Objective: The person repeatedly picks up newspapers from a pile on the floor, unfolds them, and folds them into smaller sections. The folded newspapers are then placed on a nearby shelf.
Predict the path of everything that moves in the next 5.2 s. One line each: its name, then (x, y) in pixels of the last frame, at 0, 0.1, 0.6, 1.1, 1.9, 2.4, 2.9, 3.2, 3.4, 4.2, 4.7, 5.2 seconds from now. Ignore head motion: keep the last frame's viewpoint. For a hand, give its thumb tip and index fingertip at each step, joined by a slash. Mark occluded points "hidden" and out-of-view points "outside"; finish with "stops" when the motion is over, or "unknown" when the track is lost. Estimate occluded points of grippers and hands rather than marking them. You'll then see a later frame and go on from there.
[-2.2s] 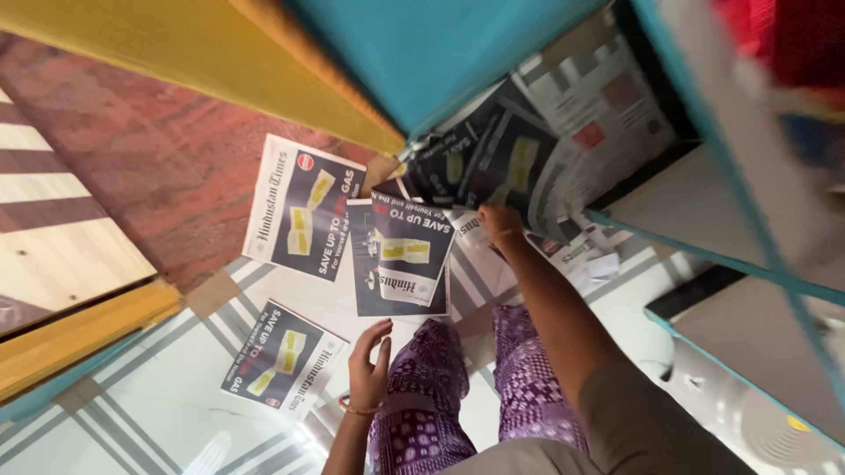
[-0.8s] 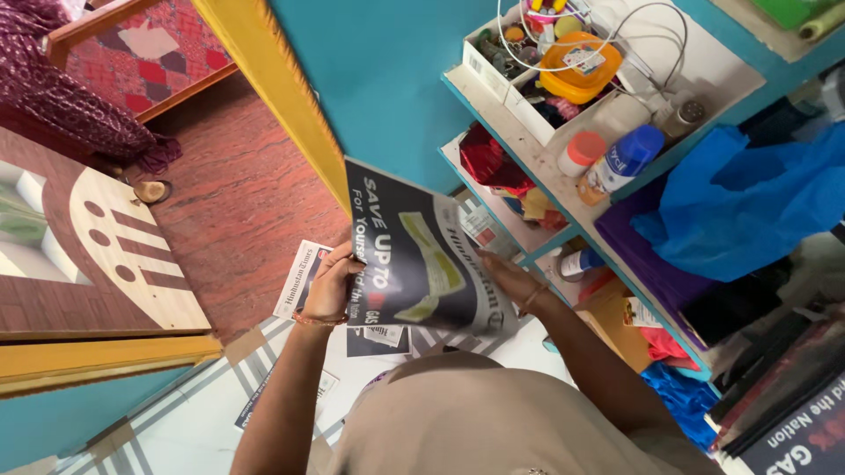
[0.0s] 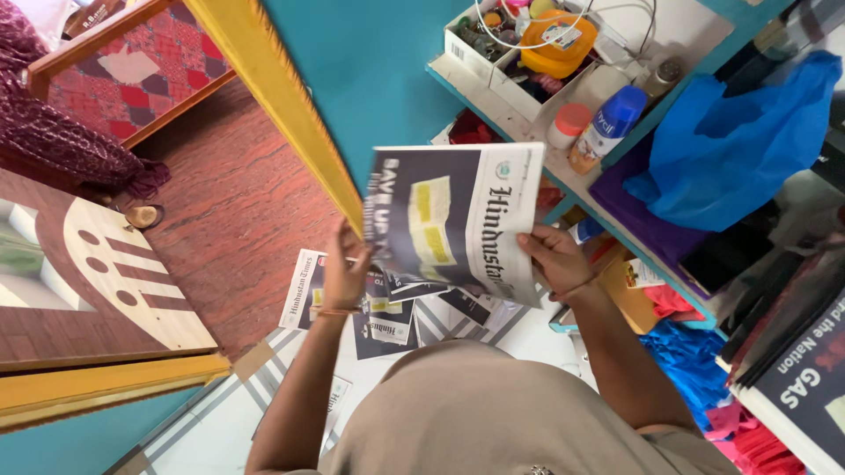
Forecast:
Hindustan Times newspaper: (452, 224) (462, 230) (445, 295) (457, 288) (519, 309) (581, 326) (619, 333) (593, 353) (581, 378) (652, 415) (804, 419) (818, 354)
left hand: (367, 249)/(350, 220) (402, 267)/(384, 234) (412, 331)/(448, 306) (446, 335)/(451, 309) (483, 336)/(506, 322) (530, 319)/(542, 324) (636, 419)/(646, 409) (598, 381)/(599, 343) (552, 373)/(553, 338) (602, 358)/(622, 331) (793, 369)/(829, 337) (833, 309)/outside
right hand: (520, 239)/(507, 234) (497, 248)/(489, 243) (450, 299)/(445, 301) (447, 358)/(443, 328) (515, 371)/(510, 353) (667, 397)/(662, 389) (659, 438)/(676, 407) (703, 442)/(698, 418) (705, 448)/(708, 419) outside outside outside

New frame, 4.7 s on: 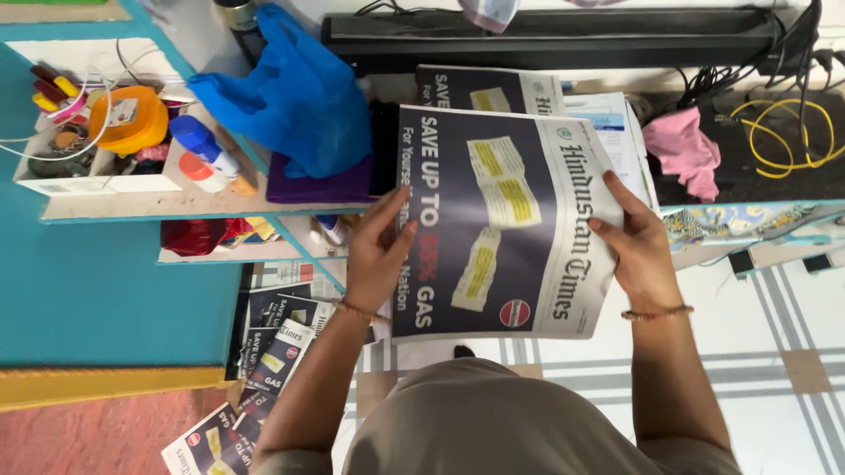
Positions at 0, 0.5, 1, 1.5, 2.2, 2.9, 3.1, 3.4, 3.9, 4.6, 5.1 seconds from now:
Hindustan Times newspaper: (499, 224) (501, 160) (496, 158) (495, 167) stops
Hindustan Times newspaper: (280, 356) (280, 356) (280, 356) (280, 356) (280, 356) (280, 356) (280, 356) (280, 356) (280, 356) (277, 349) (265, 371)
left hand: (416, 227)/(407, 190) (443, 146)/(434, 115) (442, 150)/(432, 125) (410, 168)/(392, 142) (272, 437)/(263, 424) (262, 474)/(256, 465) (258, 449)/(249, 442) (287, 412)/(276, 408) (302, 398)/(295, 393) (303, 383)/(297, 378) (237, 437)/(258, 428)
right hand: (590, 225)/(604, 178) (566, 139)/(581, 104) (554, 145)/(560, 120) (596, 139)/(615, 110) (334, 324)/(314, 297) (311, 369)/(291, 347) (316, 352)/(300, 334) (301, 336)/(302, 327) (304, 324)/(311, 314) (284, 330)/(287, 325) (261, 335)/(250, 339)

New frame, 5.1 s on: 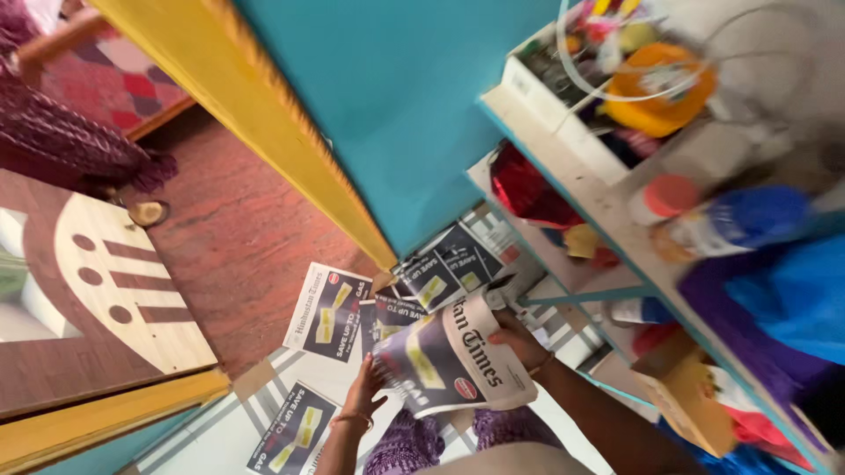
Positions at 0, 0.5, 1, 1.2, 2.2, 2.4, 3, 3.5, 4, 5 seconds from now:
Hindustan Times newspaper: (449, 356) (455, 345) (504, 372) (550, 452) outside outside outside outside outside outside
left hand: (369, 358)/(381, 362) (359, 360)/(355, 328) (412, 388)/(389, 331) (450, 379)/(461, 350) (518, 407)/(572, 417) (561, 431)/(629, 456) outside outside outside outside
right hand: (490, 339)/(473, 321) (581, 377)/(541, 326) (629, 453)/(607, 425) outside outside outside outside outside outside outside

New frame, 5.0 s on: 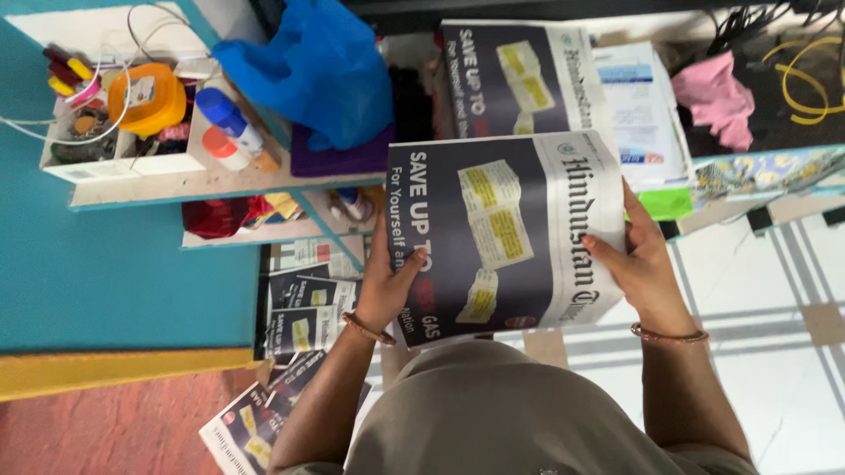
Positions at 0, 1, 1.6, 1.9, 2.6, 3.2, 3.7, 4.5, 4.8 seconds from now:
Hindustan Times newspaper: (502, 235) (502, 158) (500, 155) (510, 146) (546, 101) stops
left hand: (424, 255)/(399, 205) (460, 106)/(452, 82) (461, 112)/(455, 94) (464, 109)/(458, 90) (356, 315)/(353, 304) (307, 426)/(305, 413) (305, 400)/(304, 392) (332, 357)/(328, 354) (335, 346)/(332, 343)
right hand: (585, 243)/(610, 178) (586, 114)/(599, 78) (579, 115)/(585, 96) (590, 114)/(594, 94) (505, 162)/(515, 114) (367, 330)/(348, 304) (351, 306)/(353, 303) (314, 280)/(330, 275) (337, 284)/(340, 275)

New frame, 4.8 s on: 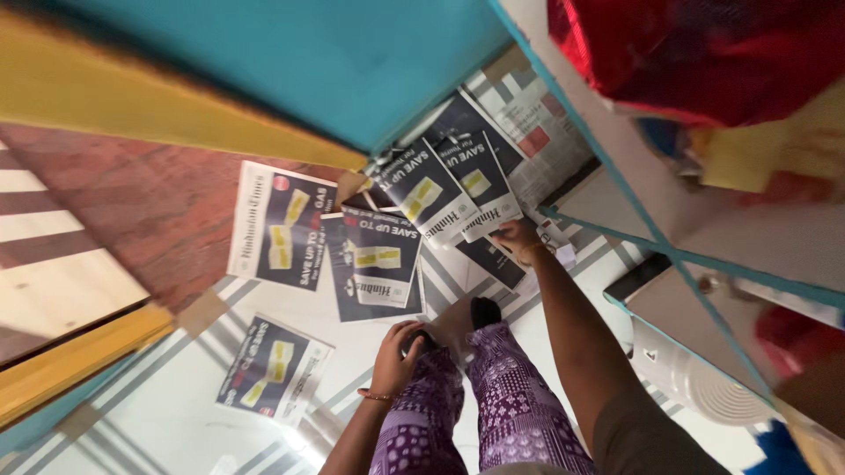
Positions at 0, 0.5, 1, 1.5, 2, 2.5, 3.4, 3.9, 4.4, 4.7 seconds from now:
Hindustan Times newspaper: (481, 181) (484, 184) (460, 190) (422, 381) outside (490, 425) outside outside outside outside
left hand: (422, 338)/(422, 323) (410, 307)/(409, 294) (415, 369)/(413, 350) (286, 427)/(189, 375) outside outside unknown
right hand: (485, 234)/(495, 221) (508, 215)/(526, 203) (492, 229)/(501, 225) (607, 409)/(606, 386) outside outside outside outside outside outside

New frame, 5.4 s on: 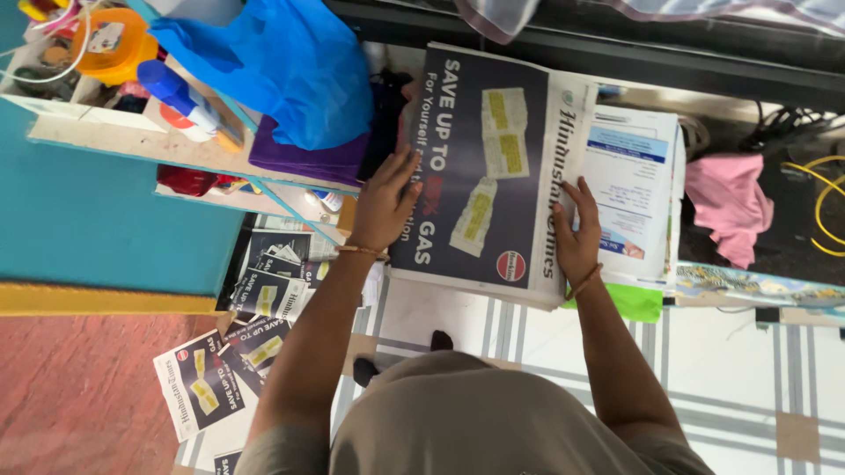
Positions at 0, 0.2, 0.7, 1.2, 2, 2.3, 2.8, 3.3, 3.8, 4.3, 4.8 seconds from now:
Hindustan Times newspaper: (348, 273) (348, 273) (348, 273) (348, 273) (348, 273) (348, 273) (348, 273) (348, 273) (349, 263) (309, 261) (203, 315)
left hand: (419, 184)/(418, 152) (415, 182)/(417, 154) (300, 323)/(304, 310) (239, 422)/(247, 406) (226, 413)/(236, 400) (234, 371)/(239, 362) (266, 361)/(264, 355) (269, 346)/(268, 341) (281, 326)/(280, 320) (266, 336)/(266, 328) (125, 377)/(154, 364)
right hand: (556, 206)/(565, 183) (566, 202)/(572, 181) (481, 218)/(490, 191) (304, 362)/(288, 340) (324, 352)/(316, 336) (315, 325)/(306, 310) (300, 298)/(308, 290) (327, 279)/(331, 268) (351, 257)/(344, 241) (318, 265)/(318, 257) (233, 304)/(215, 297)

